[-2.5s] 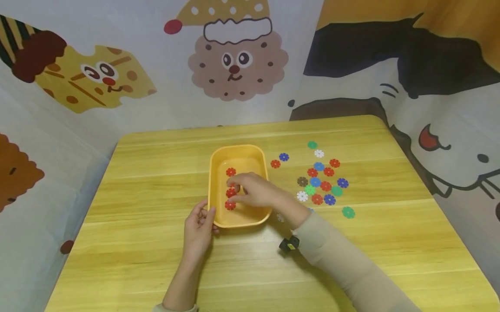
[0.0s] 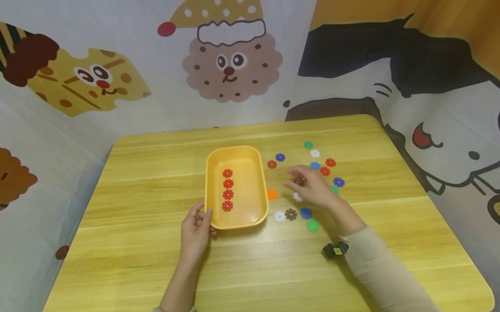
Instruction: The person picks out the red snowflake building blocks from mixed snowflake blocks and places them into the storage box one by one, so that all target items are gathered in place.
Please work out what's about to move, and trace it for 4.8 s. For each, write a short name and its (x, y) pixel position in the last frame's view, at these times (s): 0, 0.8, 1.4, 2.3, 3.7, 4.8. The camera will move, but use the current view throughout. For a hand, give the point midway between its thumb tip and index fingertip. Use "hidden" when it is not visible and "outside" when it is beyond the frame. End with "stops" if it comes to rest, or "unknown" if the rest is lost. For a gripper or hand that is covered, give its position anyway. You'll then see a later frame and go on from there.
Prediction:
red snowflake block: (314, 198) (314, 198) (314, 198) (313, 198) (299, 188) (260, 190)
right hand: (288, 179) (305, 186) (312, 197) (314, 202) (296, 192) (258, 195)

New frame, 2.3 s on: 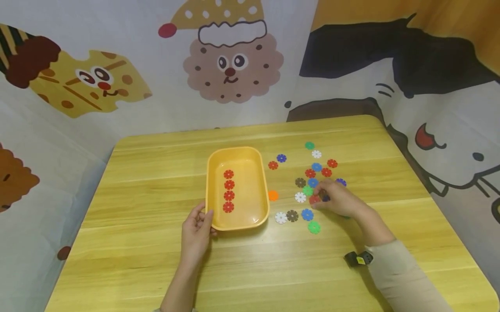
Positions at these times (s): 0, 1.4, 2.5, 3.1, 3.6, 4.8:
red snowflake block: (315, 199) (301, 189) (261, 192) (242, 200) (230, 207) (228, 220)
right hand: (316, 203) (298, 193) (260, 197) (239, 204) (228, 211) (233, 189)

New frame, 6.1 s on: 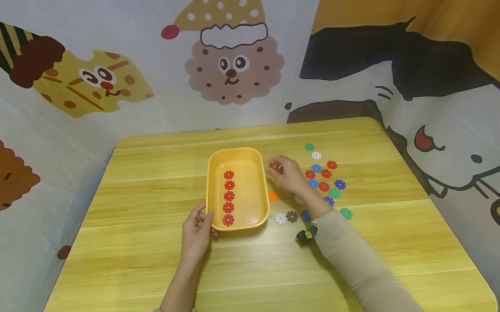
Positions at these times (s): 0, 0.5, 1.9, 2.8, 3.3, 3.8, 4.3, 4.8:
red snowflake block: (273, 166) (273, 167) (277, 174) (280, 174) (278, 169) (274, 161) (266, 158) (256, 160)
right hand: (269, 167) (271, 171) (277, 175) (277, 179) (275, 173) (272, 161) (263, 161) (253, 162)

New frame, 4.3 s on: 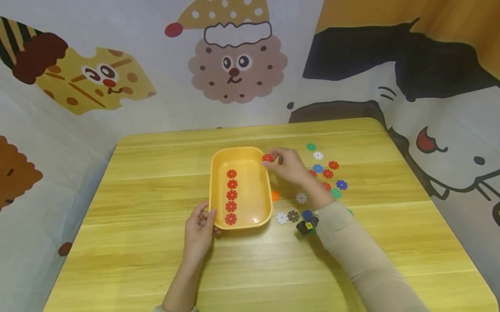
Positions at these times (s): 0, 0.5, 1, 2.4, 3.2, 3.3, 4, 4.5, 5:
red snowflake block: (268, 158) (258, 159) (248, 160) (243, 175) stops
right hand: (265, 160) (255, 161) (246, 162) (246, 162) (263, 160) (265, 160) (278, 163) (287, 165) (296, 167)

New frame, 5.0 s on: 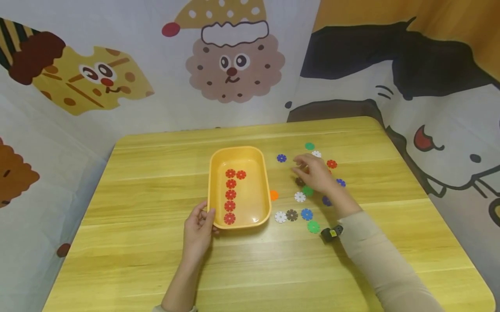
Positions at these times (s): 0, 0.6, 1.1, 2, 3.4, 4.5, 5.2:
red snowflake block: (310, 173) (310, 173) (311, 172) (311, 172) (309, 170) (303, 166) (287, 165)
right hand: (294, 166) (305, 170) (311, 174) (310, 173) (310, 172) (302, 169) (286, 167)

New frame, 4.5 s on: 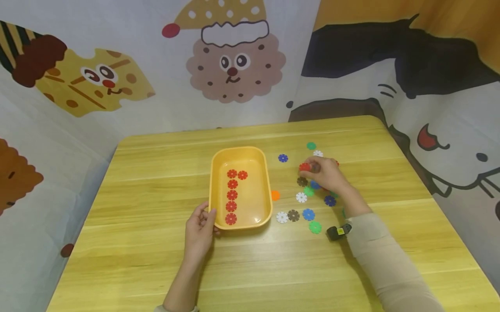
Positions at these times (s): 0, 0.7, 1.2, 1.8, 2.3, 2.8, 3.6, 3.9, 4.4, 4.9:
red snowflake block: (305, 166) (288, 165) (276, 165) (261, 167) (251, 167) (243, 174) (244, 182) stops
right hand: (303, 169) (287, 167) (275, 168) (259, 170) (249, 170) (240, 176) (241, 182) (246, 169) (266, 161) (281, 164)

